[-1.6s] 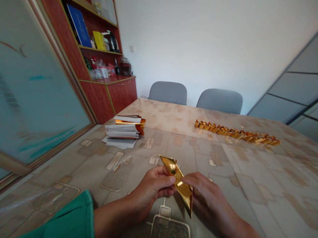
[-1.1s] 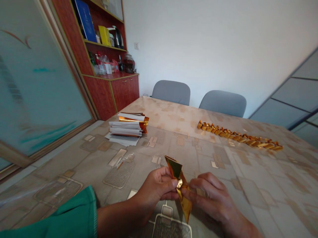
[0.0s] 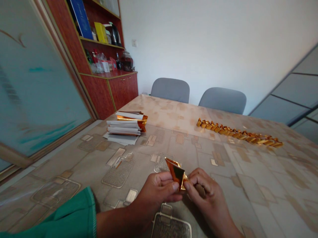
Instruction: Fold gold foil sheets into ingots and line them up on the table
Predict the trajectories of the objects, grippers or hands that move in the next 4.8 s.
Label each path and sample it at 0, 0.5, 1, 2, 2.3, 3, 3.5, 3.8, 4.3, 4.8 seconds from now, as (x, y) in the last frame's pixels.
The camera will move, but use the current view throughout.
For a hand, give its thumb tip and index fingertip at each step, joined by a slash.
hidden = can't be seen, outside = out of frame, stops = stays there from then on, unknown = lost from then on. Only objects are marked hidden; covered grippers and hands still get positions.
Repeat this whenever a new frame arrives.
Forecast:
left hand: (185, 183)/(187, 182) (186, 183)/(189, 190) (186, 183)/(187, 191) (185, 184)/(176, 184) (184, 182)/(176, 182) (180, 177)/(174, 178) (183, 181)/(177, 179) (180, 177)/(174, 176) (181, 179)/(176, 175) (182, 179)/(168, 178)
right hand: (185, 181)/(190, 195) (184, 186)/(190, 200) (181, 187)/(188, 197) (180, 187)/(187, 196) (179, 190)/(187, 195) (184, 188)/(184, 187) (185, 185)/(187, 193) (180, 192)/(179, 186) (181, 189)/(183, 191) (189, 191)/(188, 173)

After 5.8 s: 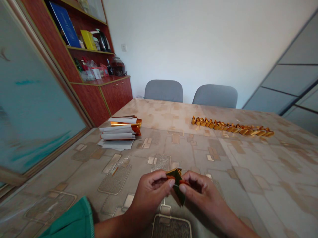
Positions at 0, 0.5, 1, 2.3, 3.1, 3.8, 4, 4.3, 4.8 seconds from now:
left hand: (179, 182)/(177, 186) (175, 175)/(171, 181) (179, 179)/(176, 185) (179, 177)/(179, 187) (178, 176)/(178, 184) (179, 181)/(185, 188) stops
right hand: (177, 185)/(179, 193) (189, 180)/(181, 170) unknown

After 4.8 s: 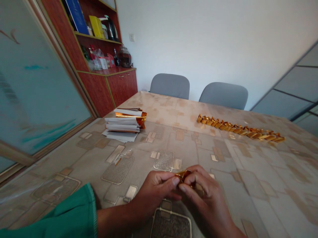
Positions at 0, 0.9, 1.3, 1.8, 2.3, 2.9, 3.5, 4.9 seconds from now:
left hand: (183, 179)/(188, 187) (187, 186)/(182, 187) (185, 179)/(177, 181) (183, 176)/(174, 180) (185, 180)/(174, 184) (185, 185)/(173, 185) (185, 181)/(175, 180) (183, 176)/(174, 177)
right hand: (181, 183)/(186, 194) (182, 184)/(190, 188) (186, 178)/(188, 181) (182, 183)/(187, 189) (185, 180)/(186, 189) (179, 184)/(182, 191) (180, 182)/(183, 190) (182, 180)/(180, 186)

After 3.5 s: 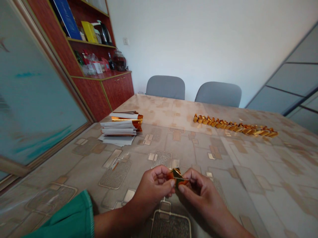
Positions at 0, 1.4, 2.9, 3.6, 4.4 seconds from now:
folded gold foil sheet: (177, 178) (180, 176) (185, 191) (188, 207) (186, 193)
left hand: (182, 181)/(172, 180) (179, 176)/(172, 178) (181, 184)/(174, 186) (184, 201)/(179, 202) (182, 189)/(184, 196)
right hand: (177, 183)/(181, 190) (179, 180)/(177, 186) (185, 179)/(180, 184) (188, 200)/(182, 201) (190, 183)/(191, 198)

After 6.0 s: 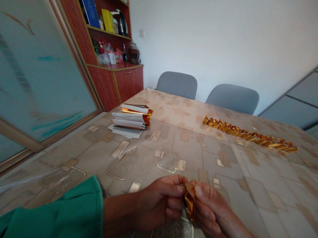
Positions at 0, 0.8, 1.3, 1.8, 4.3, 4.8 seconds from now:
folded gold foil sheet: (190, 200) (189, 198) (189, 204) (192, 208) (191, 190) (191, 189)
left hand: (190, 193)/(190, 192) (188, 187)/(184, 187) (189, 191)/(186, 187) (191, 197)/(187, 192) (189, 184)/(184, 184) (192, 188)/(186, 188)
right hand: (198, 185)/(205, 217) (196, 183)/(206, 214) (197, 189)/(213, 227) (198, 195)/(210, 221) unknown

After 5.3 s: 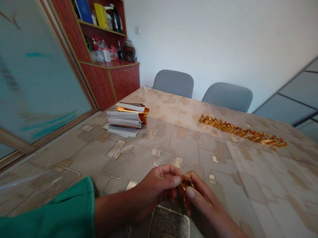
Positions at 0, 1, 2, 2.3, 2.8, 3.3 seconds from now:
folded gold foil sheet: (185, 186) (183, 200) (188, 189) (187, 193) (187, 186) (186, 184)
left hand: (185, 179)/(181, 180) (185, 183)/(184, 174) (183, 182)/(186, 170) (185, 188)/(189, 177) (186, 183)/(188, 183) (187, 185)/(187, 183)

